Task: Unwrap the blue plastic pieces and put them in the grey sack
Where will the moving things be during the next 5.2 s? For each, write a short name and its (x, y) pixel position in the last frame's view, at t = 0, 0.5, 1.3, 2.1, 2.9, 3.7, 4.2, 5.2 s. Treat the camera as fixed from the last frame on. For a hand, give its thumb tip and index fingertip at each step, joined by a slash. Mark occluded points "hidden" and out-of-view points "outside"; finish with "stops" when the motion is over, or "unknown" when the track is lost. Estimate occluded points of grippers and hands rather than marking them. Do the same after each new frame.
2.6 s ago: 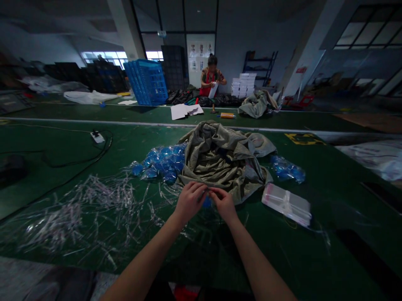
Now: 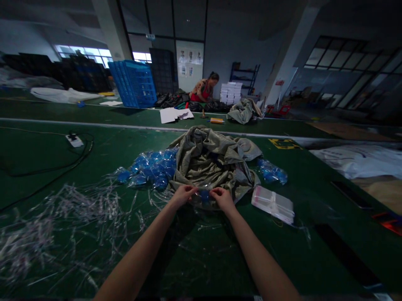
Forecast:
blue piece in clear wrapper: (204, 195) (206, 197) (206, 194) (206, 193) (206, 195) (205, 194) (183, 182) hidden
left hand: (200, 188)/(198, 192) (200, 195)/(199, 197) (199, 183)/(198, 183) (200, 178)/(196, 186) (198, 193)/(195, 200) (201, 194)/(200, 195) (179, 184)/(180, 183) (216, 166)/(214, 165)
right hand: (211, 192)/(211, 192) (212, 192)/(212, 192) (214, 186)/(213, 185) (216, 187)/(214, 187) (214, 195)/(217, 194) (211, 194)/(211, 195) (222, 215)/(222, 218) (257, 250)/(258, 243)

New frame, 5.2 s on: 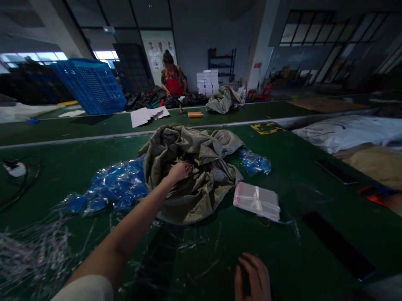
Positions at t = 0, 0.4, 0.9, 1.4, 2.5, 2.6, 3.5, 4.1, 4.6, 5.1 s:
blue plastic disc: hidden hidden (187, 206) (183, 205) (177, 213) (178, 213) (172, 212) stops
small clear plastic bag: hidden hidden hidden (244, 206) (164, 230) (164, 229) (148, 244) (143, 247) (121, 238) (111, 247)
left hand: (189, 169)/(188, 168) (199, 164)/(194, 161) (178, 217)/(180, 202) (169, 224)/(170, 210) (151, 237)/(157, 235) (150, 237)/(157, 235) (150, 237)/(152, 240) (141, 239)/(140, 248) (108, 248)/(106, 262) (97, 247)/(93, 266)
right hand: (238, 269)/(238, 259) (242, 268)/(241, 261) (253, 210)/(244, 204) (251, 204)/(250, 201) (164, 222)/(181, 213) (165, 225)/(182, 212) (153, 247)/(144, 226) (155, 240)/(145, 220) (143, 246)/(136, 226) (135, 249)/(134, 226)

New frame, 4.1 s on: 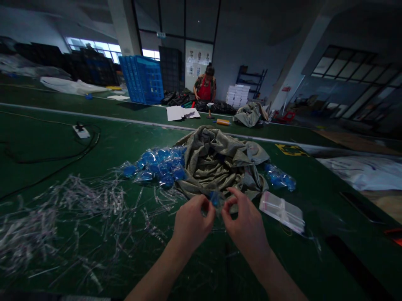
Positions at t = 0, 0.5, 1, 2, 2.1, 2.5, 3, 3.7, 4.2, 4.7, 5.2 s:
blue plastic disc: (215, 198) (215, 198) (215, 198) (221, 190) (225, 192) (228, 200) (220, 197) (231, 200) (223, 195) (221, 198) (218, 196)
small clear plastic bag: (217, 207) (210, 195) (213, 196) (203, 190) (201, 191) (196, 190) (199, 191) (192, 187) (203, 193) (210, 194) (214, 197)
left hand: (211, 203)/(209, 209) (199, 199)/(198, 208) (202, 194)/(201, 205) (204, 189)/(200, 193) (202, 189)/(198, 192) (201, 190)/(198, 194) (197, 185)/(200, 188) (202, 185)/(202, 189) (213, 193)/(211, 195) (216, 197)/(212, 199) (218, 200)/(214, 201)
right hand: (228, 205)/(226, 188) (224, 205)/(226, 189) (228, 202)/(232, 187) (222, 191)/(219, 193) (227, 192)/(224, 198) (231, 198)/(228, 206) (223, 201)/(217, 200) (231, 205)/(231, 198) (223, 200)/(221, 192) (219, 204)/(220, 191) (219, 201)/(219, 193)

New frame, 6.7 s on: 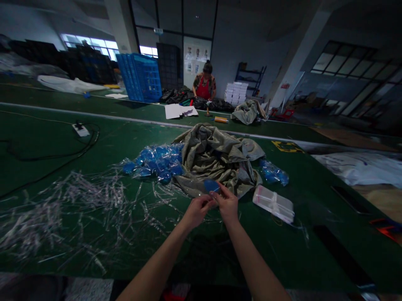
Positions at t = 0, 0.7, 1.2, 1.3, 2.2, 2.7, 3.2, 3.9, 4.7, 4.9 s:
blue plastic disc: (211, 186) (214, 192) (209, 195) (208, 195) (202, 193) (200, 191) (201, 191) (199, 197) (208, 200) (210, 203)
small clear plastic bag: (208, 192) (206, 193) (205, 196) (204, 196) (203, 194) (201, 192) (202, 192) (201, 194) (209, 196) (211, 200)
left hand: (215, 202)/(215, 206) (191, 189)/(196, 181) (205, 191)/(207, 188) (205, 189)/(206, 187) (195, 181)/(195, 182) (192, 181)/(192, 181) (192, 181)/(195, 181) (192, 182)/(193, 183) (204, 185)/(204, 180) (215, 189)/(217, 187)
right hand: (213, 192)/(215, 183) (221, 201)/(215, 186) (214, 201)/(206, 191) (214, 202)/(205, 190) (214, 195)/(216, 191) (209, 194)/(212, 192) (213, 191)/(213, 193) (215, 192)/(215, 194) (216, 188)/(214, 187) (216, 190)/(214, 188)

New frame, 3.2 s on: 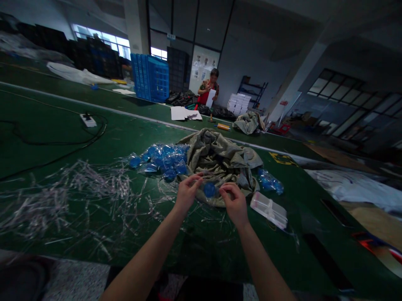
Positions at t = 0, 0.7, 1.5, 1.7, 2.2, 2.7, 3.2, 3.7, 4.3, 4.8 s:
blue plastic disc: (210, 189) (206, 195) (211, 200) (214, 203) (214, 202) (213, 201) (214, 200) (209, 197) (209, 191) (212, 190)
small clear plastic bag: (210, 190) (208, 193) (212, 196) (215, 200) (215, 200) (213, 196) (212, 194) (210, 193) (210, 189) (211, 189)
left hand: (203, 179)/(204, 180) (201, 181)/(201, 182) (209, 185)/(209, 181) (219, 190)/(221, 188) (222, 190)/(220, 191) (209, 173)/(209, 174) (196, 184)/(197, 180) (208, 184)/(207, 185) (204, 181)/(204, 182) (204, 171)/(202, 184)
right hand: (222, 190)/(221, 192) (222, 192)/(221, 194) (219, 190)/(217, 189) (219, 191)/(217, 189) (221, 192)/(217, 190) (220, 192)/(218, 191) (223, 189)/(222, 189) (218, 189)/(218, 188) (220, 185)/(218, 183) (221, 185)/(218, 184)

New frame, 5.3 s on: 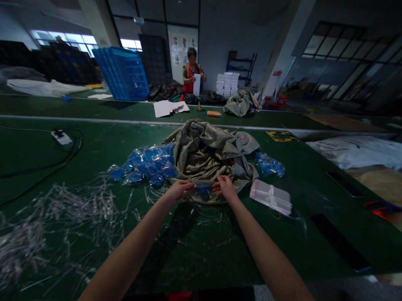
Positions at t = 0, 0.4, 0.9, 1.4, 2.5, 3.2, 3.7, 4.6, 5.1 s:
grey woven sack: (212, 158) (212, 158) (212, 158) (212, 158) (212, 158) (212, 158) (212, 158) (209, 163) (209, 170)
blue plastic disc: (203, 191) (203, 190) (203, 191) (202, 189) (190, 197) (171, 159) hidden hidden hidden
small clear plastic bag: (203, 191) (201, 189) (203, 189) (202, 188) (192, 197) (171, 159) hidden hidden hidden
left hand: (195, 183)/(192, 189) (196, 188)/(195, 192) (197, 190)/(196, 194) (197, 188)/(196, 191) (184, 195)/(184, 195) (169, 164)/(171, 159) (198, 173)/(201, 172) (187, 126)/(189, 129) (181, 134)/(180, 130)
right hand: (216, 177)/(217, 178) (211, 187)/(215, 181) (211, 189)/(215, 182) (207, 190)/(208, 186) (214, 210)/(213, 206) (265, 204)/(263, 198) (262, 198)/(261, 199) (206, 154)/(207, 149) (208, 144)/(209, 144)

